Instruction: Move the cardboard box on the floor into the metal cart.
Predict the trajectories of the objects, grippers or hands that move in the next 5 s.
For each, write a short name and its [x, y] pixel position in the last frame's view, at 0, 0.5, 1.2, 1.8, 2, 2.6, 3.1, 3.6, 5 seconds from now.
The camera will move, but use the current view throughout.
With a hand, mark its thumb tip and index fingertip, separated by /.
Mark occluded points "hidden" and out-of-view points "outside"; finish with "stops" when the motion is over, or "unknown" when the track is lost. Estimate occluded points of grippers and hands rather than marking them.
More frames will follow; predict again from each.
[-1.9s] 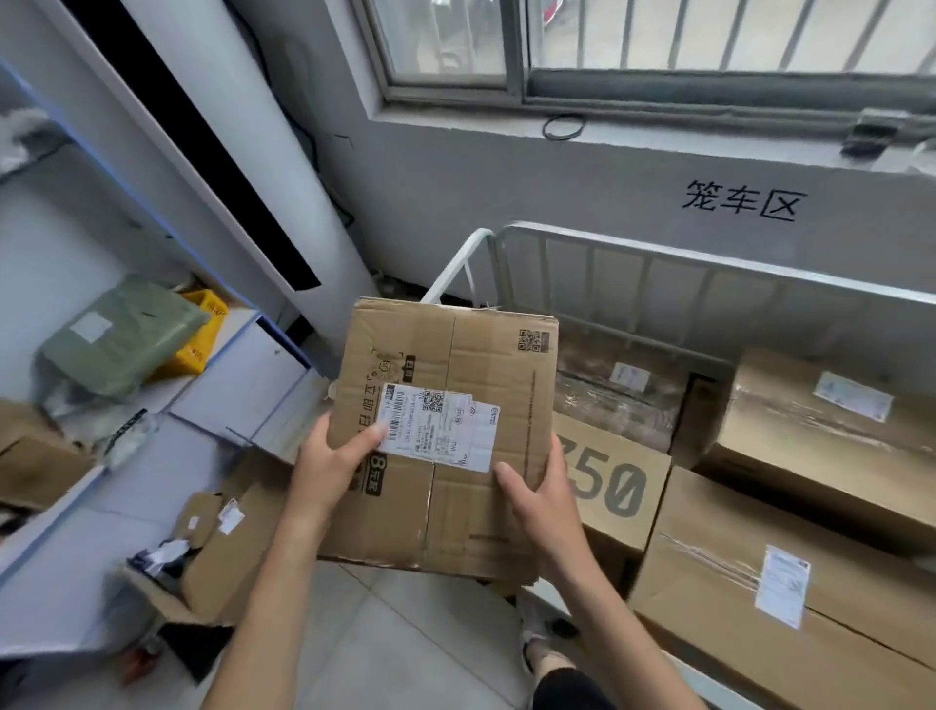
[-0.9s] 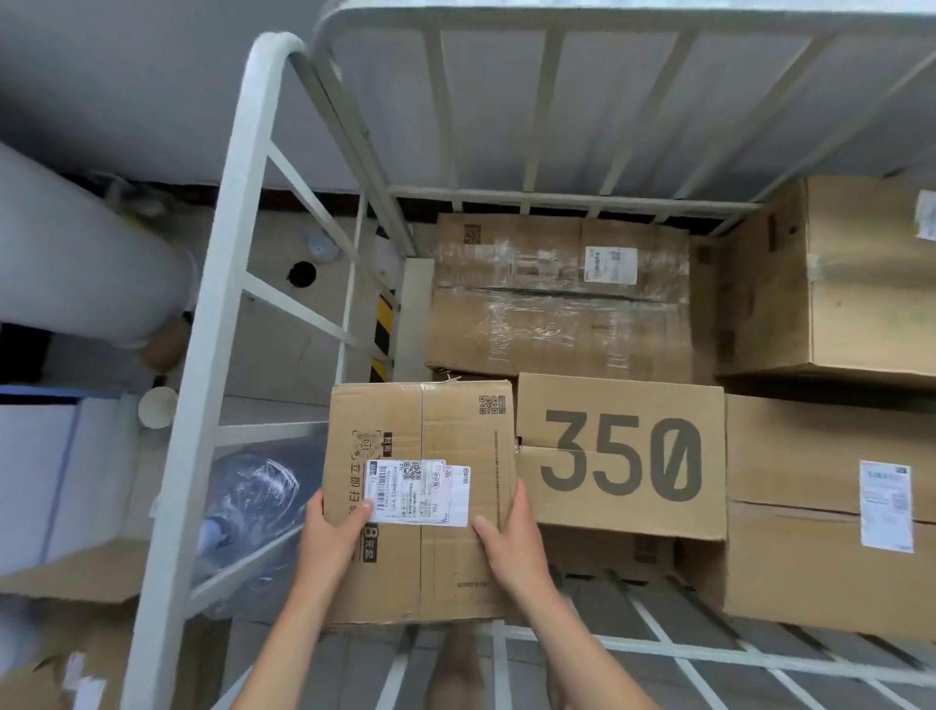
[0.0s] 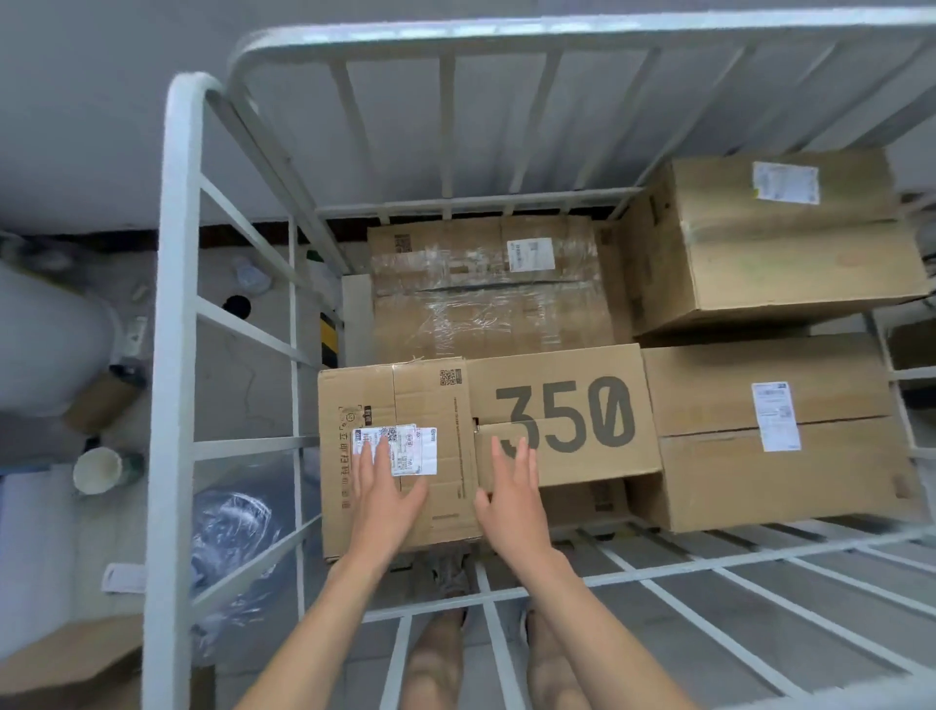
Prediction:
small cardboard box with QR code and shipping label: [398, 454] [380, 460] stops
left hand: [424, 475]/[379, 432] [792, 642]/[744, 536] outside outside outside outside outside outside outside
right hand: [484, 485]/[500, 430] [839, 694]/[908, 637] outside outside outside outside outside outside outside

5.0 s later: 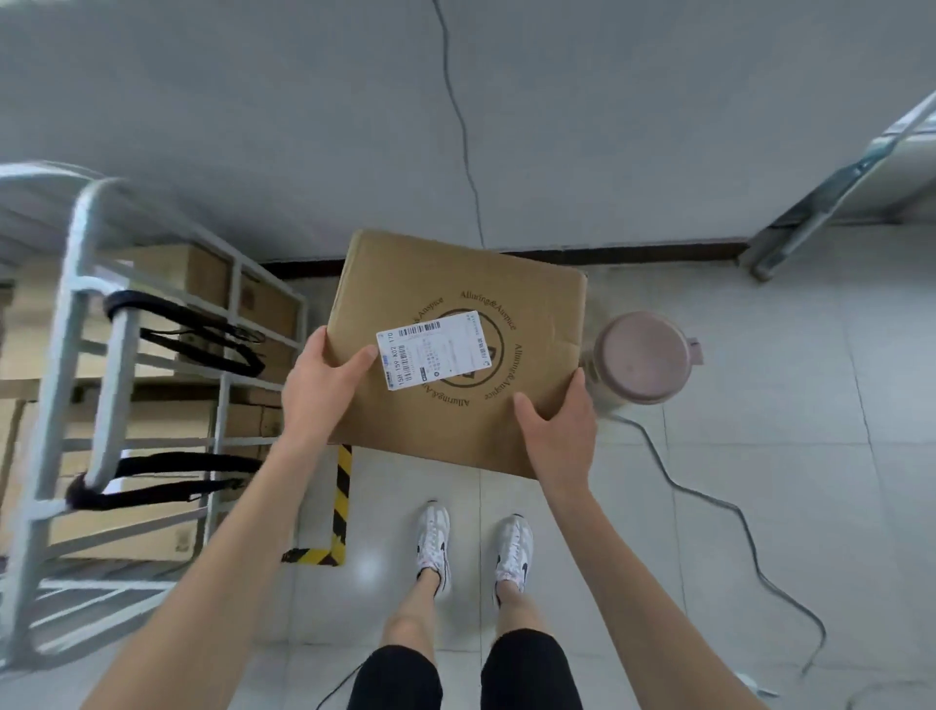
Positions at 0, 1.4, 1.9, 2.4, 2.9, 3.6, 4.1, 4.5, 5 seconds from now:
cardboard box with round logo: [453, 354] outside outside outside outside outside outside outside outside
right hand: [519, 393]/[580, 366] outside outside outside outside outside outside outside outside

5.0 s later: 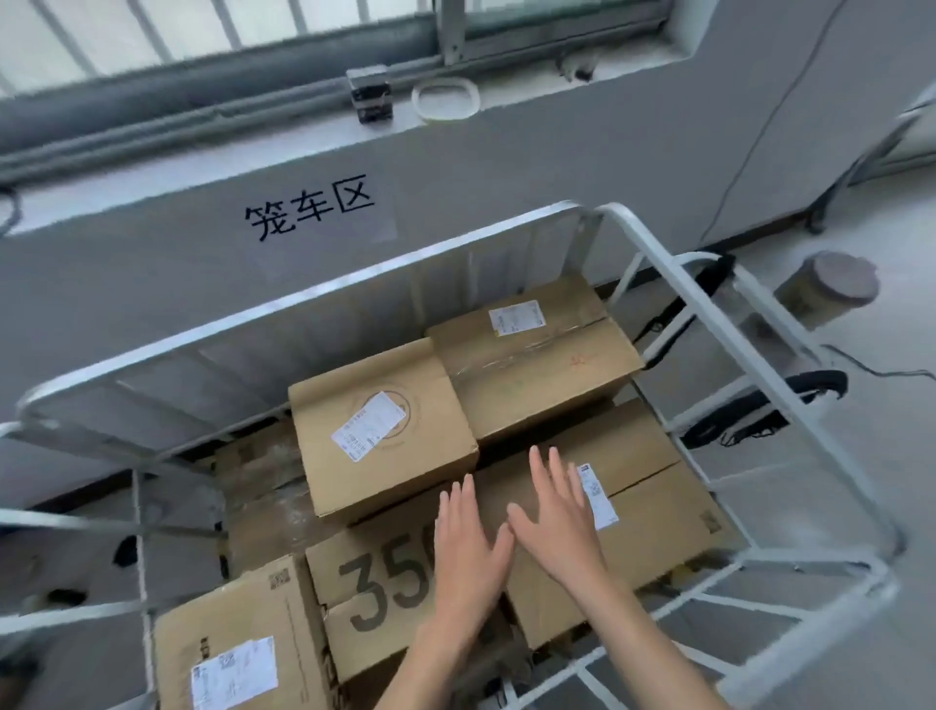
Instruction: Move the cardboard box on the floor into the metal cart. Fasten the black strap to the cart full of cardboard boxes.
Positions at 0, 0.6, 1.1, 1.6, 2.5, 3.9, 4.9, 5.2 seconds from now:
black strap with hooks: [760, 407] [760, 407] [760, 407] [760, 407] [759, 391] [859, 474] outside outside
left hand: [502, 517]/[462, 471] outside outside outside outside outside outside outside
right hand: [514, 500]/[539, 444] outside outside outside outside outside outside outside

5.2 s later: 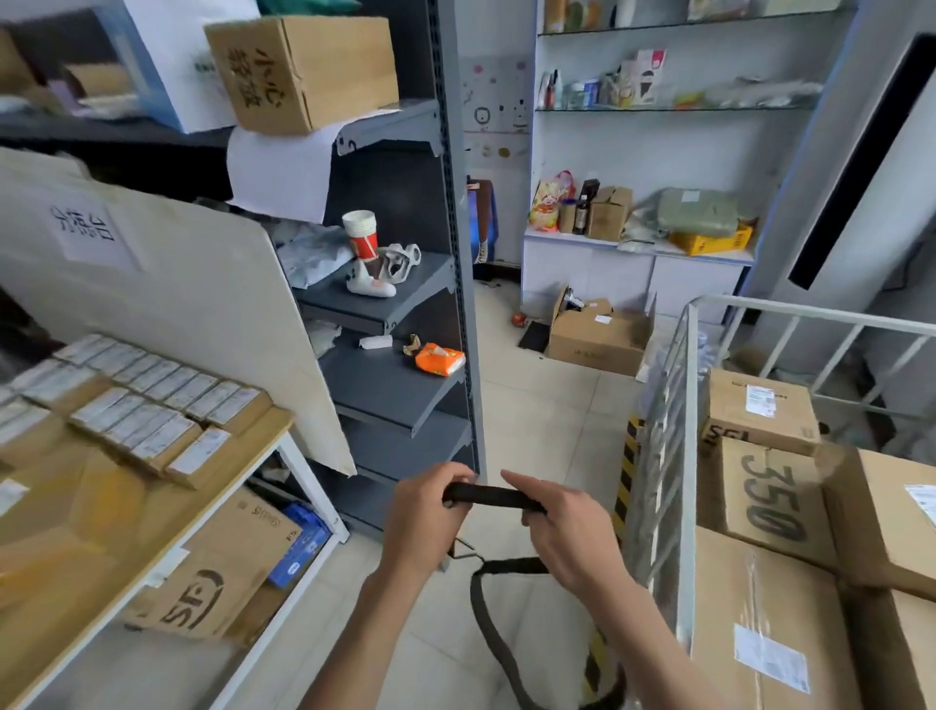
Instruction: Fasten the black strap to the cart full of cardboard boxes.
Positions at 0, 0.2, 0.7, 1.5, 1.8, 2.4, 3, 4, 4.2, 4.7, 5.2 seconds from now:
black strap with hooks: [493, 498] [490, 444] [537, 363] [648, 271] [655, 246] [693, 206] [742, 181] [743, 308] [741, 309] [742, 300] [760, 288]
left hand: [469, 498]/[474, 482] [475, 446]/[480, 441] [531, 376]/[532, 373] [629, 272]/[630, 269] [646, 241]/[653, 268] [693, 191]/[691, 180] [756, 155]/[758, 150] [772, 261]/[777, 253] [770, 263]/[771, 258] [775, 255]/[782, 246] [756, 257]/[762, 252]
right hand: [536, 510]/[501, 468] [505, 456]/[484, 409] [556, 361]/[547, 352] [646, 265]/[641, 284] [662, 232]/[648, 250] [681, 202]/[686, 195] [856, 155]/[852, 149] [780, 319]/[785, 325] [783, 323]/[787, 330] [789, 327]/[782, 330] [735, 333]/[726, 333]

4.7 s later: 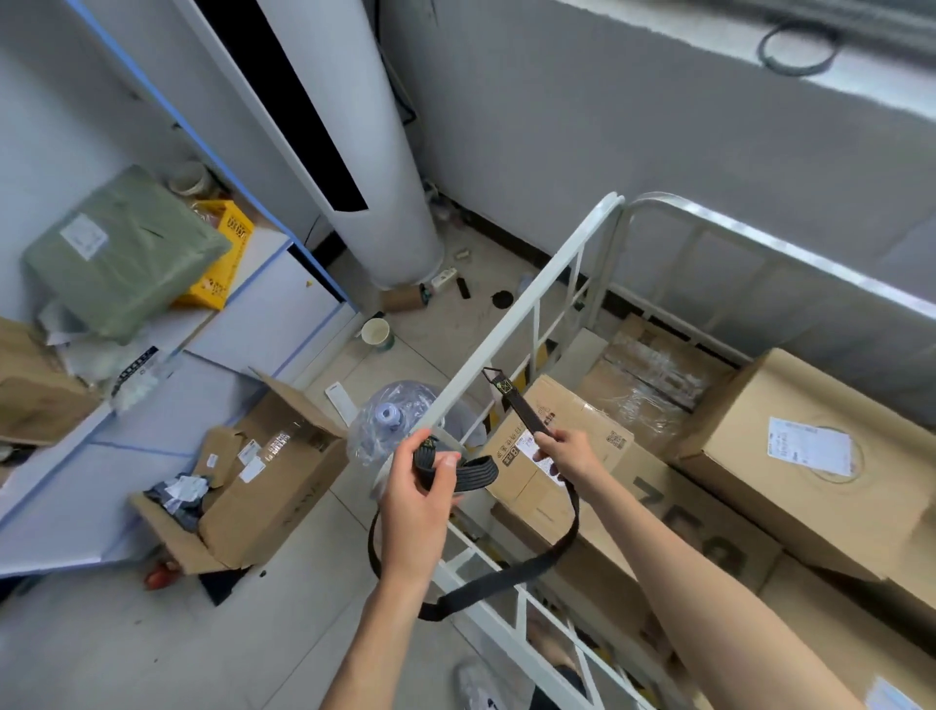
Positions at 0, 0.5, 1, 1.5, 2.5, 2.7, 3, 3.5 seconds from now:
black strap with hooks: [512, 575] [550, 591] outside outside outside outside outside outside
left hand: [450, 455]/[435, 428] [503, 627]/[484, 581] outside outside outside outside outside outside
right hand: [539, 436]/[535, 444] [572, 627]/[574, 658] outside outside outside outside outside outside

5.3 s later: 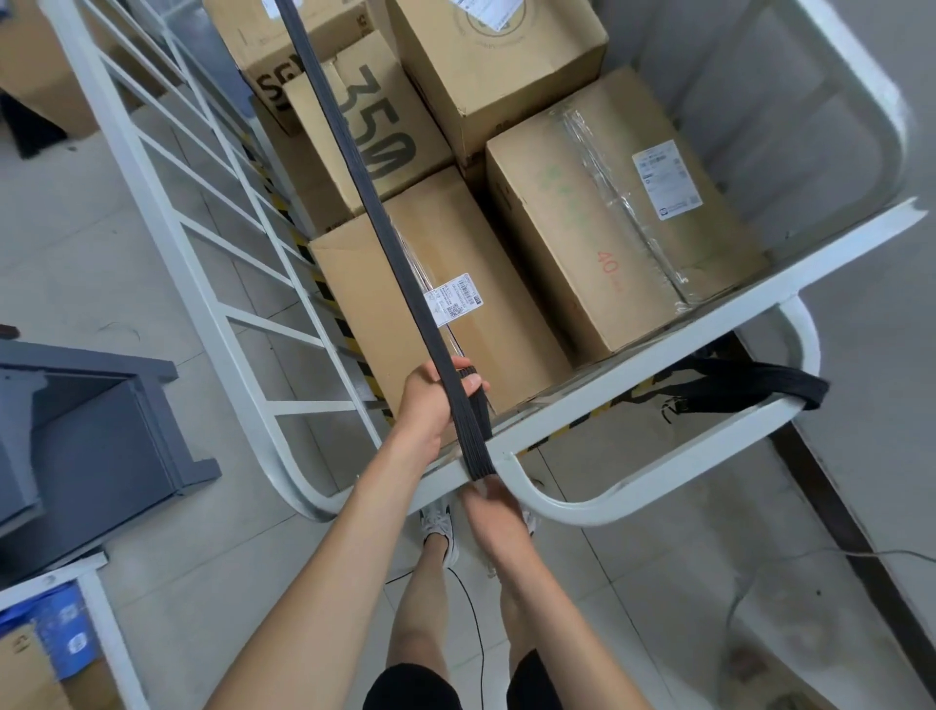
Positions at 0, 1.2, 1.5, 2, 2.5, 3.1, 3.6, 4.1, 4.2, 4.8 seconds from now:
black strap with hooks: [412, 293] [258, 172] [128, 195] outside outside outside outside [321, 72] [327, 86] [335, 105]
left hand: [474, 386]/[470, 372] [295, 391]/[271, 363] [84, 258]/[75, 238] outside outside outside outside [175, 58]/[179, 59] [171, 59]/[177, 62] [171, 25]/[184, 37]
right hand: [458, 480]/[455, 485] [270, 416]/[259, 433] [173, 443]/[175, 468] outside outside outside [141, 37]/[132, 64] [166, 72]/[149, 82] [158, 70]/[142, 79] [164, 92]/[175, 119]

